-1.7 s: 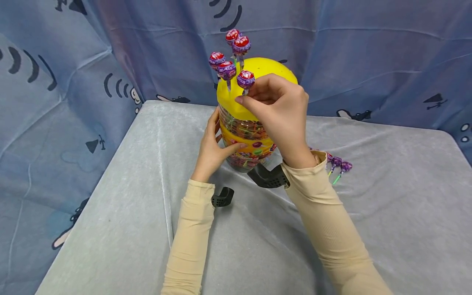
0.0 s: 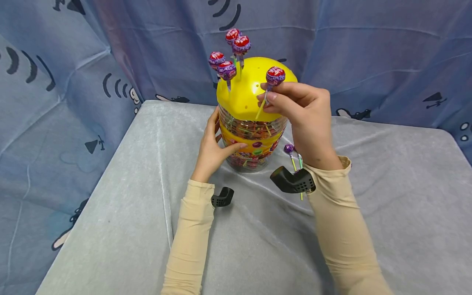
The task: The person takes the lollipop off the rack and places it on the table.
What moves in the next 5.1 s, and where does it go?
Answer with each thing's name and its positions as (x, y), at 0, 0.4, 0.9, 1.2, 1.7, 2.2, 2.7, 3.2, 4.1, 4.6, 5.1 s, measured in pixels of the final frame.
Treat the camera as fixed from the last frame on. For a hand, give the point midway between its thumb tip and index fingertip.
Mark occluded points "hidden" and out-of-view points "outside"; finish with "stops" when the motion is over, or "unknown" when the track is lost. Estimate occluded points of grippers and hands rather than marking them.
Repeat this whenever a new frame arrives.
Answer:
purple lollipop with yellow stick: (273, 83) (291, 100) (309, 126) (314, 145) (317, 163) (313, 177) (310, 181) stops
right hand: (273, 92) (292, 108) (309, 133) (317, 151) (323, 169) (321, 181) (319, 185) (323, 179) (304, 126) (293, 99) (270, 81)

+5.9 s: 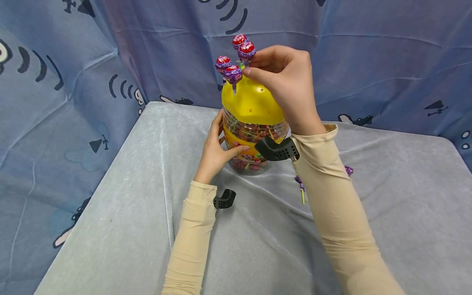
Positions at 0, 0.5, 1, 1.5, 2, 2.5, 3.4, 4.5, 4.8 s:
purple lollipop with yellow stick: (247, 55) (247, 54) (251, 50) (264, 39) (277, 46) (297, 74) (331, 138) (326, 182) (324, 184)
right hand: (255, 66) (253, 65) (255, 60) (262, 52) (275, 56) (298, 82) (334, 143) (333, 186) (329, 189)

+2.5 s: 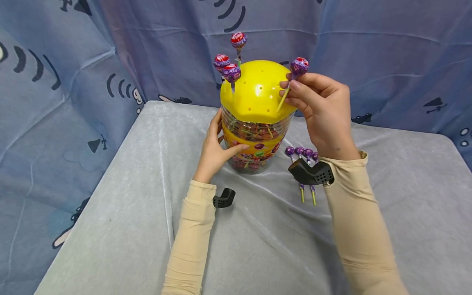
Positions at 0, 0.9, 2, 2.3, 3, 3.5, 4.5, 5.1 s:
purple lollipop with yellow stick: (296, 72) (331, 136) (325, 180) (323, 182) stops
right hand: (297, 80) (334, 141) (332, 185) (329, 187) (330, 187) (335, 179) (299, 129) (261, 91)

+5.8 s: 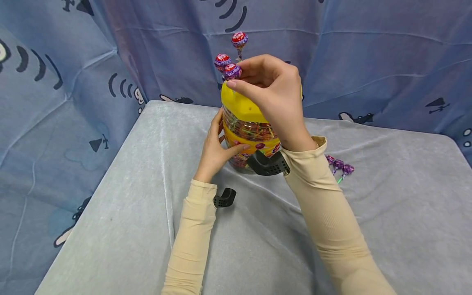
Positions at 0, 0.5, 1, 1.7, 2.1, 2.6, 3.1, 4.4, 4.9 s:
purple lollipop with yellow stick: (233, 75) (238, 69) (249, 63) (273, 78) (290, 94) (315, 130) (331, 156) (334, 185) (333, 186)
right hand: (241, 76) (247, 70) (259, 60) (285, 74) (304, 89) (327, 125) (344, 151) (339, 181) (339, 183)

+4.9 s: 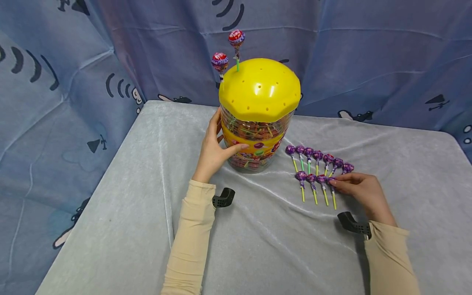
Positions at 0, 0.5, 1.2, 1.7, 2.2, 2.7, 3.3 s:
purple lollipop with green stick: (237, 43) (237, 43) (237, 43) (237, 43) (237, 43) (237, 43) (242, 35)
right hand: (339, 181) (345, 175) (328, 141) (310, 97) (277, 63) (250, 46) (249, 37)

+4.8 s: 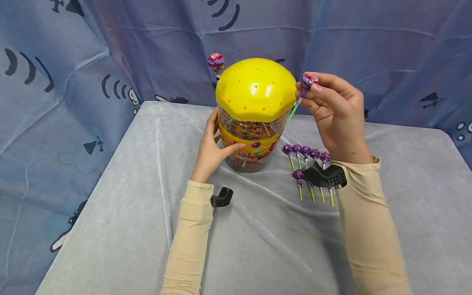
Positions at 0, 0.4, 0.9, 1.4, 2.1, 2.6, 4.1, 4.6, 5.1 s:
purple lollipop with green stick: (307, 85) (332, 111) (354, 138) (367, 157) (351, 174) (351, 174) hidden hidden (351, 173)
right hand: (316, 82) (341, 108) (365, 133) (378, 152) (360, 169) (359, 169) (323, 113) (270, 75) (232, 61)

